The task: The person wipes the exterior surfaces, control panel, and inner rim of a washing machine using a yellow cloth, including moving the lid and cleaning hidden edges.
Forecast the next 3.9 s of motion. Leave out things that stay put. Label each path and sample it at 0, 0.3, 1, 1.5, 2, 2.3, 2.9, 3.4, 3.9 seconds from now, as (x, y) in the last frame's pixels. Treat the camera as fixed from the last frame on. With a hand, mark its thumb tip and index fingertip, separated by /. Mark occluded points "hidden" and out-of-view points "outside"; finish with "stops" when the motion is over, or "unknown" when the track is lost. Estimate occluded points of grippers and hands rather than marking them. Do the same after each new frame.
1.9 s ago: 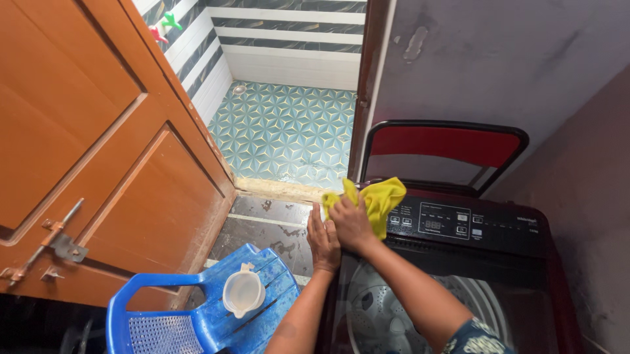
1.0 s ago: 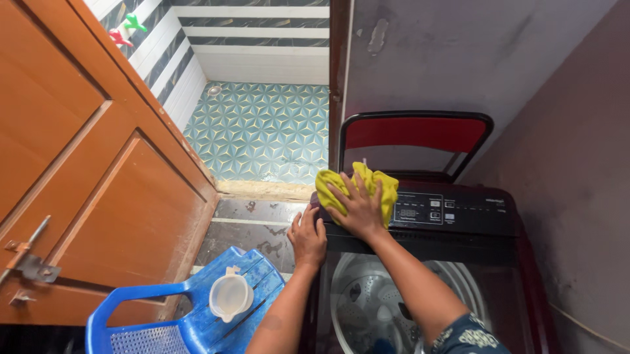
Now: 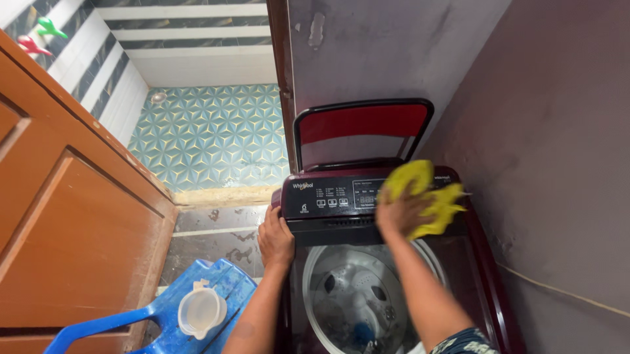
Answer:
yellow cloth: (421, 199) (328, 219) (470, 285) (384, 297) (403, 302) (404, 288) (365, 277) (366, 265) (364, 258)
left hand: (284, 219)/(278, 207) (281, 222)/(276, 211) (321, 287)/(317, 268) (344, 254)/(346, 258) (343, 249)/(334, 245) (388, 274)/(381, 262) (324, 244)/(315, 223) (326, 245)/(317, 224) (331, 249)/(319, 222)
right hand: (385, 188)/(416, 176) (298, 239)/(305, 211) (433, 286)/(443, 269) (454, 265)/(426, 261) (451, 300)/(446, 275) (454, 261)/(435, 253) (355, 238)/(362, 228) (347, 250)/(340, 232) (344, 227)/(344, 217)

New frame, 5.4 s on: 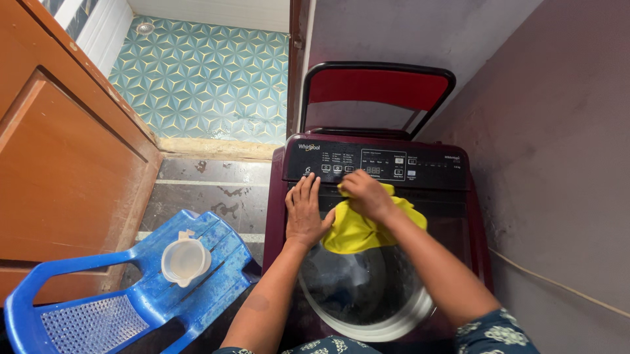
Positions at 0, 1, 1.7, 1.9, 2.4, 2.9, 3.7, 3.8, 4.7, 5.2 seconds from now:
yellow cloth: (366, 222) (356, 221) (400, 225) (394, 228) (380, 220) (363, 232) (398, 213) (375, 211) (379, 228) (412, 222)
left hand: (333, 212)/(316, 177) (327, 213)/(312, 178) (336, 209)/(315, 178) (334, 208)/(314, 178) (324, 208)/(309, 175) (305, 202)/(301, 171) (329, 215)/(329, 207) (322, 207)/(321, 193) (310, 196)/(301, 178) (309, 195)/(301, 179)
right hand: (351, 198)/(343, 189) (326, 198)/(320, 188) (387, 199)/(384, 191) (399, 201)/(392, 192) (358, 198)/(356, 184) (380, 201)/(376, 192) (357, 188)/(357, 177) (330, 187)/(330, 177) (395, 186)/(397, 181) (445, 191)/(453, 184)

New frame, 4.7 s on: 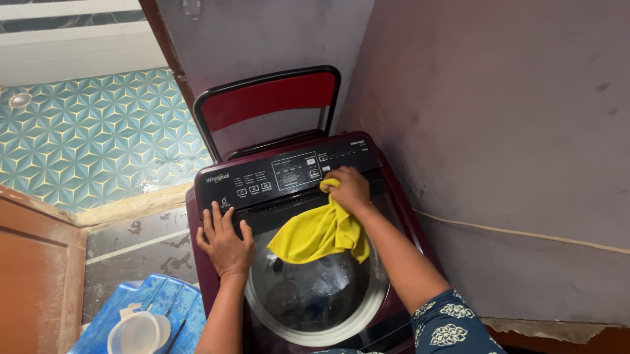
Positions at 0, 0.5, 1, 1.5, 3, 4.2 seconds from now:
yellow cloth: (323, 230) (354, 213) (350, 240) (384, 260) (238, 215) (277, 327)
left hand: (244, 223)/(230, 208) (244, 222)/(230, 209) (301, 259)/(279, 225) (321, 286)/(318, 269) (214, 267)/(199, 252) (227, 299)/(222, 286)
right hand: (325, 185)/(325, 181) (374, 175)/(379, 166) (378, 211)/(381, 212) (426, 222)/(435, 217) (203, 225)/(199, 196) outside/(242, 318)

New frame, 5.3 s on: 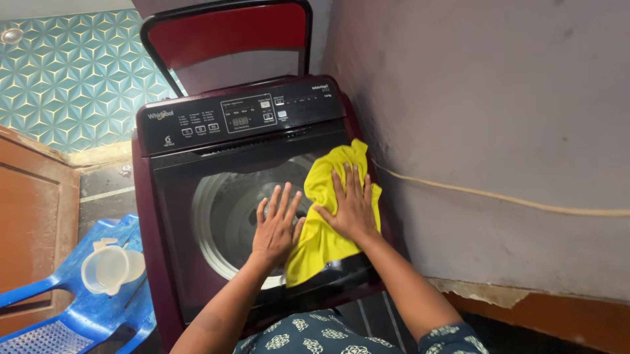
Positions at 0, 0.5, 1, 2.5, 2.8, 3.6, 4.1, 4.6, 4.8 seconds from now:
yellow cloth: (333, 211) (340, 139) (275, 179) (219, 238) (275, 247) (242, 290) (341, 272) (315, 281) (328, 270)
left hand: (304, 221)/(298, 193) (313, 227)/(300, 200) (196, 228)/(182, 211) (184, 232)/(159, 215) (176, 246)/(157, 224) (176, 274)/(165, 250) (181, 281)/(167, 258) (203, 243)/(199, 224) (210, 234)/(200, 214)
right hand: (315, 209)/(333, 170) (318, 129)/(346, 102) (240, 172)/(263, 147) (195, 258)/(193, 224) (267, 242)/(284, 215) (227, 305)/(226, 273) (332, 268)/(340, 243) (317, 240)/(326, 244) (310, 237)/(331, 209)

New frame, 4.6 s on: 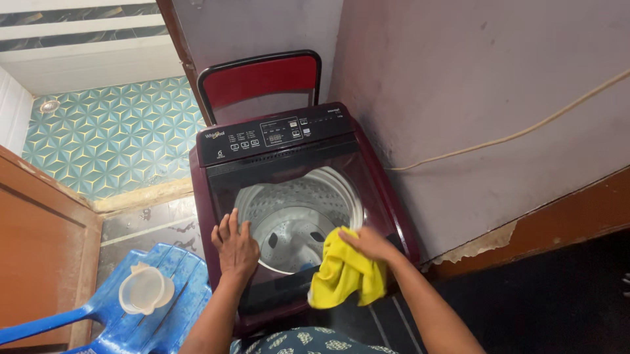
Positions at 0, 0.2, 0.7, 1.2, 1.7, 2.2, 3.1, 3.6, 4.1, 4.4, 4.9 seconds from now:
yellow cloth: (346, 269) (358, 253) (354, 174) (283, 175) (330, 157) (290, 185) (335, 137) (354, 212) (385, 259) (370, 208) (351, 155)
left hand: (249, 239)/(245, 223) (254, 231)/(246, 214) (259, 232)/(247, 210) (264, 236)/(251, 214) (261, 238)/(251, 216) (261, 242)/(249, 220) (261, 237)/(242, 219) (258, 235)/(239, 216) (260, 243)/(242, 222) (262, 245)/(244, 225) (263, 246)/(247, 226)
right hand: (345, 231)/(351, 239) (340, 226)/(355, 202) (325, 176)/(339, 149) (253, 175)/(273, 150) (303, 170)/(309, 143) (263, 191)/(280, 164) (310, 140)/(321, 116) (335, 214)/(348, 188) (364, 252)/(382, 229) (350, 203)/(365, 181) (332, 148)/(350, 131)

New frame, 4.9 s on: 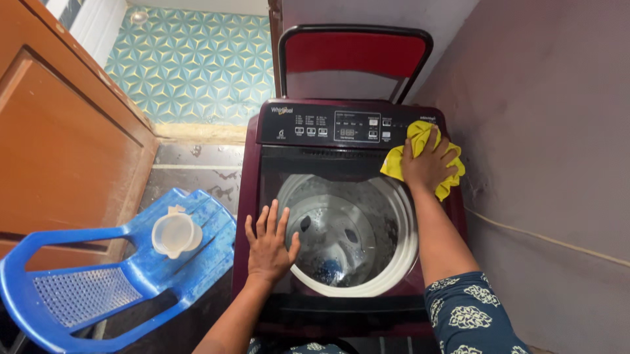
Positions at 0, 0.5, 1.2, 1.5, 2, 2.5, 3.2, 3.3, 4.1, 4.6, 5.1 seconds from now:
yellow cloth: (425, 159) (383, 256) (338, 193) (296, 134) (288, 189) (286, 286) (349, 301) (365, 298) (450, 297) (423, 272) (390, 228)
left hand: (296, 236)/(285, 208) (295, 234)/(283, 207) (258, 231)/(229, 207) (262, 223)/(238, 198) (245, 209)/(240, 189) (261, 246)/(235, 212) (256, 257)/(229, 240) (255, 256)/(228, 239) (254, 257)/(227, 239) (256, 256)/(227, 238) (267, 264)/(236, 241)
right hand: (406, 144)/(436, 129) (360, 244)/(385, 223) (309, 189)/(327, 161) (266, 136)/(283, 106) (254, 198)/(263, 169) (253, 312)/(252, 278) (346, 315)/(319, 309) (364, 314)/(337, 306) (450, 321)/(430, 286) (483, 241)/(487, 220) (356, 227)/(385, 197)

